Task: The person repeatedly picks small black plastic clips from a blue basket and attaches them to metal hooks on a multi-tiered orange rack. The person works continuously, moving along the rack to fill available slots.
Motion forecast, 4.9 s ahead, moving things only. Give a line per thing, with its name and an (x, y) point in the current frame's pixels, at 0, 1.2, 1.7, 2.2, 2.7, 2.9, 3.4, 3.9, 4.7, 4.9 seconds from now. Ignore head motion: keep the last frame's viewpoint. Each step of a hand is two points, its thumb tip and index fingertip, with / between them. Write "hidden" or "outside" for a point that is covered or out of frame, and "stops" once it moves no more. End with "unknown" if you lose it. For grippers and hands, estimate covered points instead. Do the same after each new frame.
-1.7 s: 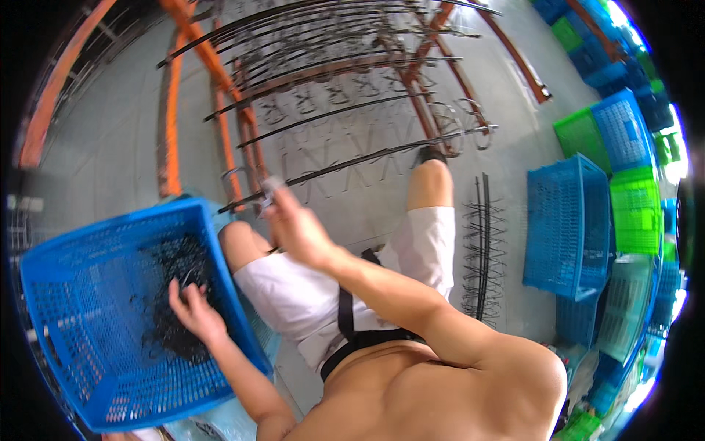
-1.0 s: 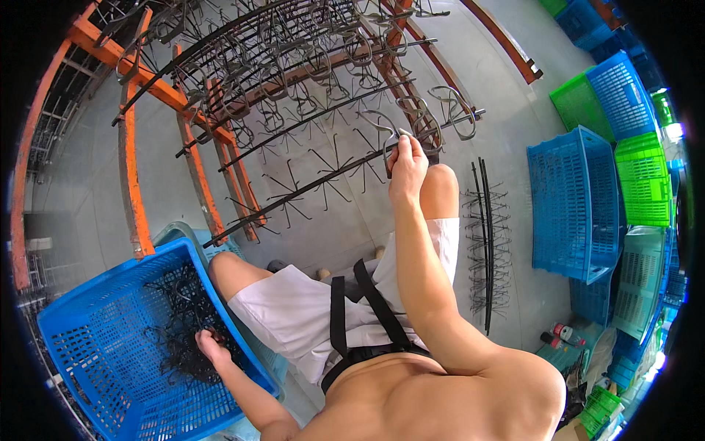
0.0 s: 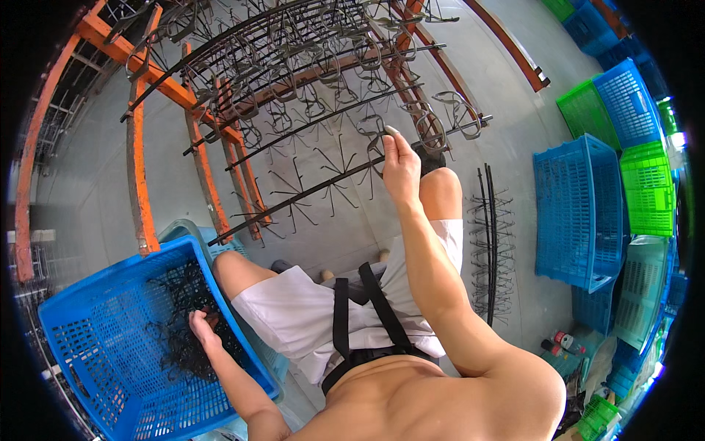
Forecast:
black eyeglass frame: (377, 143) hidden (391, 147) stops
black eyeglass frame: hidden (266, 296) (356, 158) (345, 161) (335, 165) (337, 162) (354, 159) stops
black eyeglass frame: hidden (257, 329) (260, 277) (269, 267) (274, 266) (274, 268) (286, 262) (304, 184) (297, 182) (295, 184)
left hand: (199, 309)/(204, 310) (260, 316)/(244, 296) (261, 276)/(258, 279) (273, 276)/(270, 275) (273, 283)/(274, 272) (273, 285)/(274, 274) (288, 278)/(283, 267) (260, 225)/(267, 225) (279, 200)/(289, 191) (276, 202)/(288, 192)
right hand: (387, 138)/(388, 132) (273, 298)/(268, 288) (374, 163)/(366, 161) (361, 154)/(354, 151) (340, 162)/(342, 154) (340, 159)/(343, 152) (346, 167)/(353, 153) (317, 182)/(313, 175) (309, 173)/(305, 174) (304, 177)/(305, 169)

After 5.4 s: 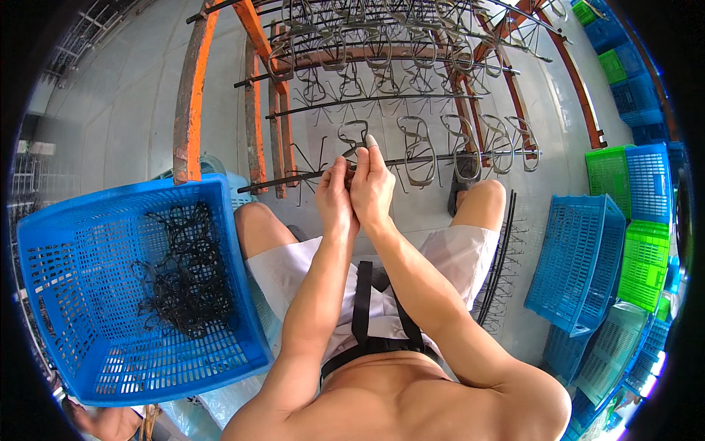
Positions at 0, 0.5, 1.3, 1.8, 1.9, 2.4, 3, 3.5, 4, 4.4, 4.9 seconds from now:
black eyeglass frame: (354, 154) (376, 151) (355, 170) stops
black eyeglass frame: hidden hidden hidden (242, 270) (268, 236) (323, 161) (311, 161) (313, 164) (320, 162) (330, 191) (319, 179)
left hand: (339, 160)/(348, 168) (357, 151)/(364, 161) (223, 277)/(216, 273) (207, 265)/(222, 259) (221, 232)/(239, 225) (294, 170)/(301, 167) (286, 169)/(298, 169) (290, 169)/(296, 174) (303, 162)/(306, 171) (300, 180)/(300, 188) (232, 276)/(221, 273)
right hand: (363, 149)/(369, 139) (374, 146)/(379, 136) (369, 182)/(388, 157) (259, 265)/(250, 249) (287, 228)/(282, 215) (334, 160)/(335, 151) (318, 162)/(325, 149) (313, 166)/(323, 149) (322, 162)/(327, 152) (343, 198)/(345, 199) (338, 241)/(348, 239)

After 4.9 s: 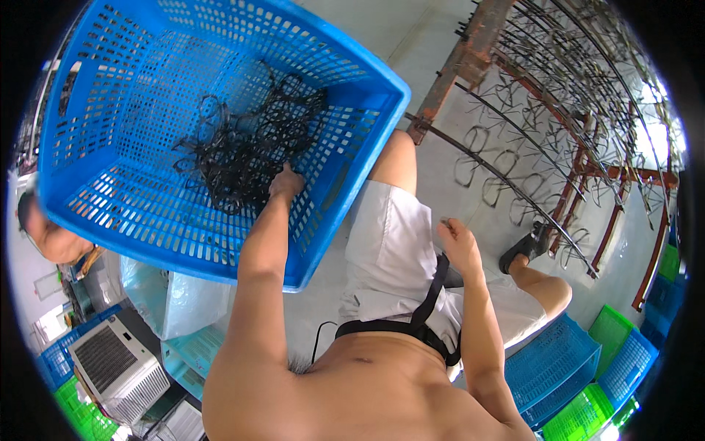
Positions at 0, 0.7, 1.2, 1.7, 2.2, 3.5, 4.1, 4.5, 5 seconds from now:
black eyeglass frame: hidden (453, 263) (570, 318) (587, 262) (592, 255) stops
black eyeglass frame: hidden (438, 271) (571, 307) (553, 282) (500, 305) (561, 294) (567, 291) (560, 308) (579, 232)
left hand: (299, 176)/(287, 166) (400, 269)/(424, 219) (545, 324)/(562, 319) (536, 282)/(545, 279) (485, 288)/(493, 287) (537, 307)/(540, 306) (543, 308)/(546, 307) (559, 288)/(561, 284) (464, 143)/(453, 130)
right hand: (443, 225)/(447, 228) (475, 267)/(478, 241) (567, 318)/(573, 304) (593, 276)/(593, 268) (596, 269)/(596, 260) (596, 260)/(595, 255) (592, 282)/(593, 279) (566, 306)/(571, 295) (587, 246)/(584, 238)

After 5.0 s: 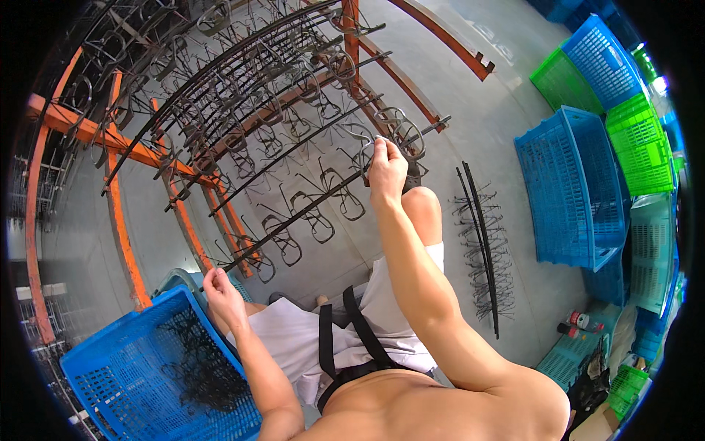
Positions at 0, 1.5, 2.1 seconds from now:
black eyeglass frame: (361, 149) (370, 153) (338, 181)
left hand: (219, 270)/(213, 269) (201, 292)/(197, 287) (224, 324)/(212, 334)
right hand: (381, 140)/(376, 140) (373, 140)/(373, 139) (341, 211)/(349, 184)

